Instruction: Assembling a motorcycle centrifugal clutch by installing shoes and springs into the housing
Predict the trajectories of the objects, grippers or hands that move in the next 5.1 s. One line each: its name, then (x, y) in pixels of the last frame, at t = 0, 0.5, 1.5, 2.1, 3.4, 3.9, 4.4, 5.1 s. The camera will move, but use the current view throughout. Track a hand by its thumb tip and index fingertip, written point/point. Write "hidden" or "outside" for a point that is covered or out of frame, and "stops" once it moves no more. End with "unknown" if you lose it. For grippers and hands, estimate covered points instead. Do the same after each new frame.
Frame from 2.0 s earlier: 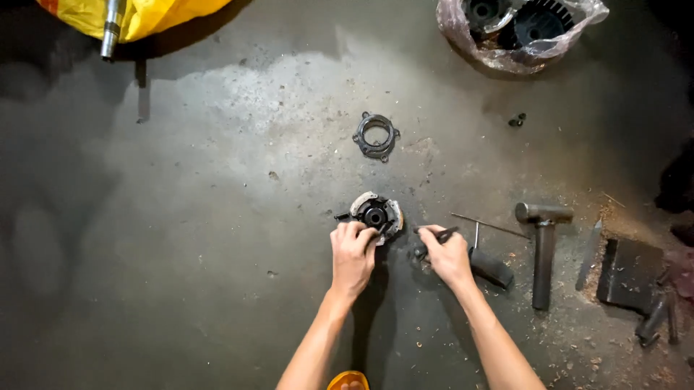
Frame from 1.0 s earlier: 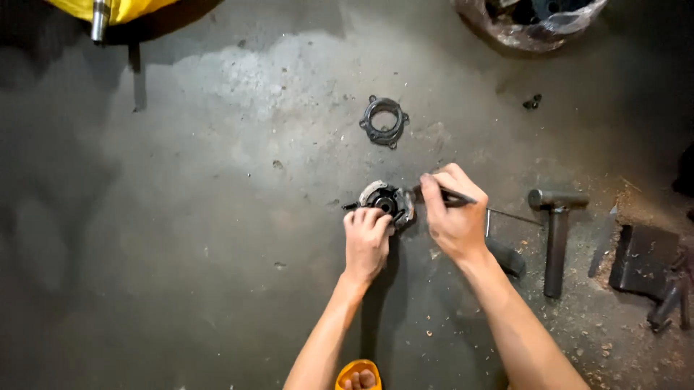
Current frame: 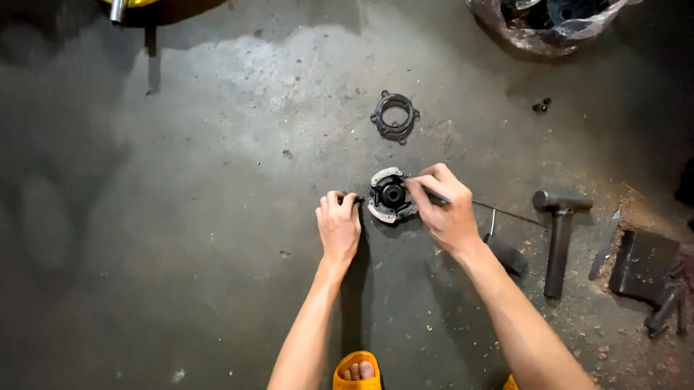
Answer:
metal pliers: (427, 192) (435, 197) (432, 251) (449, 221) (454, 208) (452, 239) (446, 222) (400, 204)
small black spring: (357, 199) (377, 227) (404, 244) (401, 208) hidden hidden hidden hidden
left hand: (358, 208)/(355, 199) (382, 232)/(379, 225) (399, 251)/(400, 244) (396, 214)/(396, 210) (410, 227)/(377, 182) (382, 229)/(396, 178) (403, 219)/(372, 175) (383, 219)/(368, 171)
right hand: (409, 182)/(410, 192) (421, 199)/(417, 195) (410, 246)/(412, 237) (451, 206)/(440, 218) (446, 192)/(450, 218) (482, 234)/(469, 230) (472, 209)/(453, 218) (384, 191)/(382, 197)

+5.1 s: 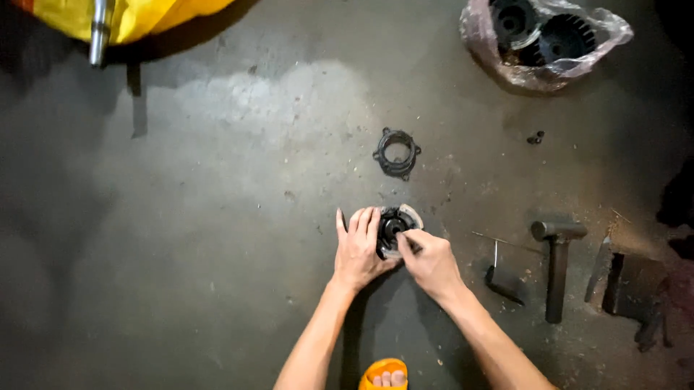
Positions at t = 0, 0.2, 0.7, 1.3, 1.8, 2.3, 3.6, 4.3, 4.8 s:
round centrifugal clutch assembly: (396, 231) (397, 231) (397, 228) (398, 232) (408, 233) (406, 234) (406, 233) (411, 227) (409, 236)
metal pliers: (411, 243) (416, 252) (410, 246) (445, 303) stops
thin metal rod: (507, 242) (507, 242) (507, 242) (496, 238) (434, 248) (415, 239) (412, 237) hidden hidden
left hand: (392, 255)/(377, 209) (396, 256)/(377, 209) (392, 256)/(379, 208) (398, 258)/(382, 209) (404, 264)/(388, 208) (395, 247)/(382, 214) (399, 251)/(382, 217) (393, 238)/(384, 229) (399, 245)/(385, 222)
right hand: (400, 237)/(398, 242) (397, 236)/(393, 244) (406, 239)/(406, 253) (494, 245)/(497, 234) (442, 252)/(442, 249) (422, 244)/(425, 247) (422, 239)/(425, 243) (374, 214)/(377, 220) (398, 190)/(399, 198)

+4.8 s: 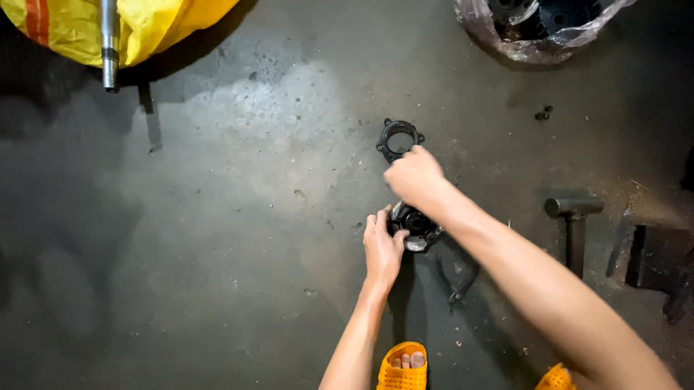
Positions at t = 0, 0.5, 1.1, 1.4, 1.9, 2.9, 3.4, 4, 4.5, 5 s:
round centrifugal clutch assembly: (415, 224) (415, 222) (415, 224) (416, 225) (419, 227) (417, 234) stops
thin metal rod: hidden (431, 230) (419, 239) (418, 241) (419, 241) (416, 245) (417, 250) stops
left hand: (407, 234)/(391, 212) (407, 233)/(389, 208) (402, 232)/(391, 206) (402, 232)/(391, 207) (407, 236)/(394, 211) (400, 239)/(392, 220) (404, 242)/(402, 211) stops
right hand: (402, 179)/(405, 188) (440, 236)/(441, 235) (427, 245)/(425, 244) (426, 248)/(422, 244) (430, 250)/(427, 247) (423, 255)/(423, 250) (424, 258)/(421, 255) (414, 264)/(412, 262) (416, 264)/(414, 260) (420, 257)/(416, 255)

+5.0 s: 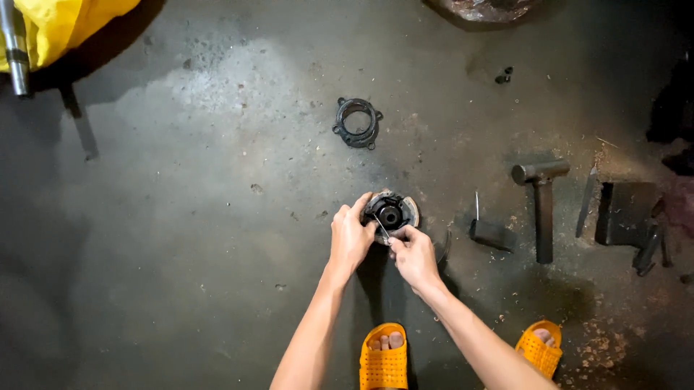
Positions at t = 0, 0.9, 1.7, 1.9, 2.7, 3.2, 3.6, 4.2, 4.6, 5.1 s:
round centrifugal clutch assembly: (390, 217) (389, 222) (388, 222) (387, 209) (386, 191) (396, 198) (397, 200) (395, 208) stops
thin metal rod: (386, 234) hidden hidden hidden (413, 202) (411, 203) (409, 215) (403, 227) (396, 229) (395, 227)
left hand: (374, 224)/(371, 195) (371, 218)/(370, 207) (376, 215)/(370, 204) (374, 212)/(363, 205) (392, 221)/(363, 200) (385, 212)/(366, 183) (382, 209)/(370, 183) (379, 218)/(368, 192) (379, 217)/(372, 188) (375, 214)/(375, 187)
right hand: (393, 239)/(389, 237) (382, 221)/(384, 218) (374, 206)/(378, 206) (398, 179)/(401, 188) (423, 206)/(424, 211) (425, 205)/(424, 209) (421, 224)/(416, 218) (412, 238)/(411, 237) (405, 240)/(403, 242) (401, 236)/(397, 238)

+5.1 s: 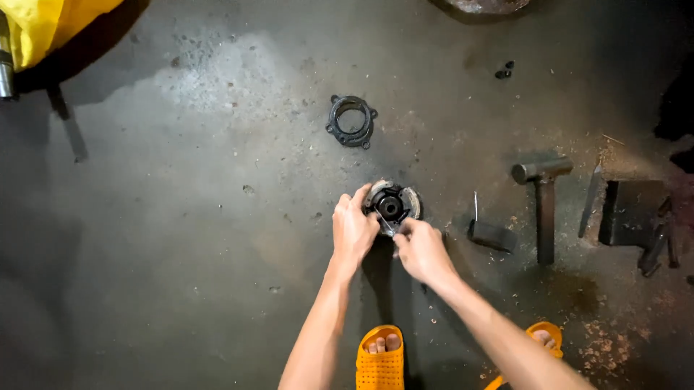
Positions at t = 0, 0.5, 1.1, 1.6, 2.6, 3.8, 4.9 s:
round centrifugal clutch assembly: (391, 207) (389, 212) (370, 200) (375, 204) (375, 207) stops
thin metal rod: (390, 227) (406, 223) (425, 217) (395, 223) (385, 227) (382, 225) (374, 227)
left hand: (370, 214)/(370, 187) (373, 211)/(368, 195) (371, 235)/(347, 189) (369, 230)/(344, 208) (365, 224)/(350, 191) (365, 220)/(355, 194) (356, 215)/(355, 198)
right hand: (397, 238)/(393, 239) (392, 202)/(392, 204) (427, 219)/(425, 214) (407, 226)/(405, 224) (394, 233)/(393, 233) (391, 232)/(395, 237) (379, 232)/(378, 235)

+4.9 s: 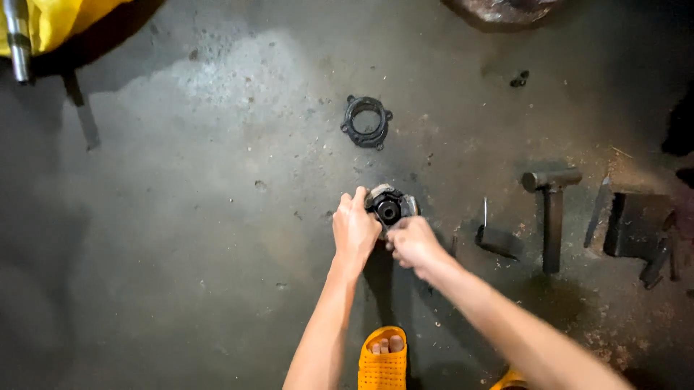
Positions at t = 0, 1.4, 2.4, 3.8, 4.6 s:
round centrifugal clutch assembly: (391, 210) (376, 195) (384, 191) (388, 192) (388, 195)
metal pliers: hidden (472, 231) (427, 193) (434, 204) (452, 197)
thin metal rod: (386, 227) (504, 153) stops
left hand: (368, 216)/(368, 198) (387, 218)/(355, 178) (399, 212)/(365, 167) (402, 220)/(368, 175) (367, 223)/(380, 167)
right hand: (390, 234)/(388, 237) (464, 226)/(453, 222) (423, 174)/(414, 178) (427, 195)/(418, 191) (446, 182)/(436, 180)

